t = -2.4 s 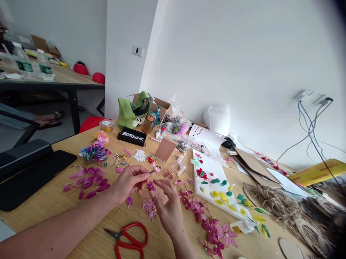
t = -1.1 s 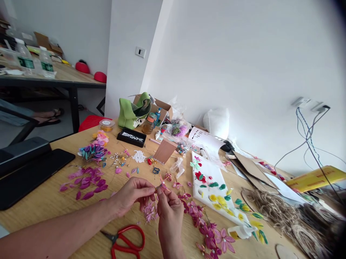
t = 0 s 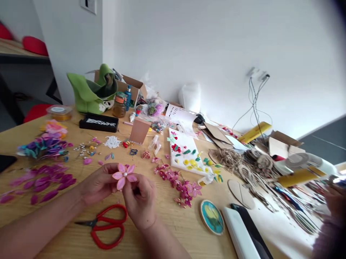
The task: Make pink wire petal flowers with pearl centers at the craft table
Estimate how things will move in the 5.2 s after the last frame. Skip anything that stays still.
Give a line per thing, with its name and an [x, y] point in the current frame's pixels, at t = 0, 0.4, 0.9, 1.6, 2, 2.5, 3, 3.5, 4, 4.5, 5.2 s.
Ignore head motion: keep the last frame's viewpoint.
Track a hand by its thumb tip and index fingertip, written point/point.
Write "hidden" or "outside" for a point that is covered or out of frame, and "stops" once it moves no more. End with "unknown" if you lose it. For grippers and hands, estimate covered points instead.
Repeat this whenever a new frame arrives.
pink wire petal flower sprig with pearl center: [124, 176] [131, 170] [132, 165] [127, 170] [128, 172] [130, 165] [128, 160] [133, 165] [133, 168] [127, 169] [127, 170]
left hand: [125, 176]/[122, 175] [127, 174]/[125, 175] [128, 169]/[127, 169] [125, 171]/[126, 177] [130, 183]/[128, 189] [125, 163]/[125, 169] [124, 162]/[122, 165] [129, 165]/[128, 171] [129, 164]/[130, 170] [130, 170]/[129, 173] [131, 169]/[131, 172]
right hand: [127, 179]/[124, 184] [130, 174]/[129, 181] [129, 170]/[128, 174] [132, 172]/[127, 177] [134, 173]/[138, 178] [124, 175]/[124, 181] [136, 165]/[136, 171] [129, 167]/[129, 171] [132, 166]/[133, 172] [125, 171]/[125, 177] [124, 174]/[125, 178]

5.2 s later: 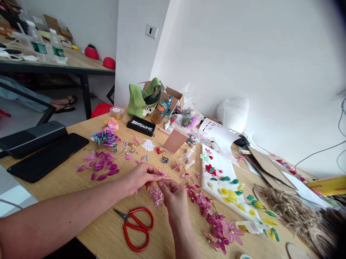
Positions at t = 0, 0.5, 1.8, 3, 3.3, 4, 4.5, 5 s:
pink wire petal flower sprig with pearl center: [161, 177] [162, 178] [158, 175] [157, 173] stops
left hand: [166, 178]/[164, 181] [165, 179]/[163, 180] [164, 175]/[159, 175] [164, 174]/[158, 174] [163, 171]/[158, 170] [164, 174]/[159, 173] [163, 171]/[158, 171] [162, 171]/[157, 170]
right hand: [158, 180]/[157, 184] [161, 181]/[161, 187] [157, 181]/[152, 186] [156, 181]/[151, 182] [155, 185]/[149, 183] [162, 179]/[158, 187] [160, 180]/[156, 185] [157, 182]/[152, 185]

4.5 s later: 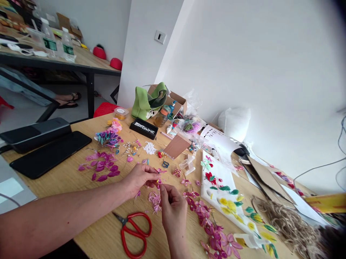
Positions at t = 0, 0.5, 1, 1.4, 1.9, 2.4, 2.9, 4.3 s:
left hand: [165, 177]/[160, 176] [164, 176]/[159, 175] [165, 178]/[159, 176] [167, 182]/[162, 182] [166, 179]/[160, 178] [165, 177]/[160, 176] [165, 178]/[160, 178] [167, 184]/[162, 183]

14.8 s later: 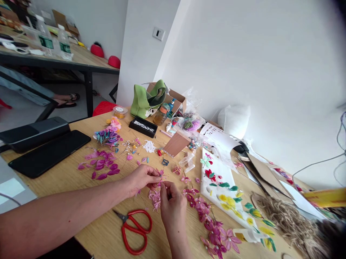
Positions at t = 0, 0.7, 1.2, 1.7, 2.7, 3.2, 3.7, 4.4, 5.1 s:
left hand: [167, 180]/[162, 183] [167, 181]/[162, 182] [167, 182]/[163, 183] [167, 182]/[165, 182] [165, 184]/[156, 176] [166, 182]/[157, 176] stops

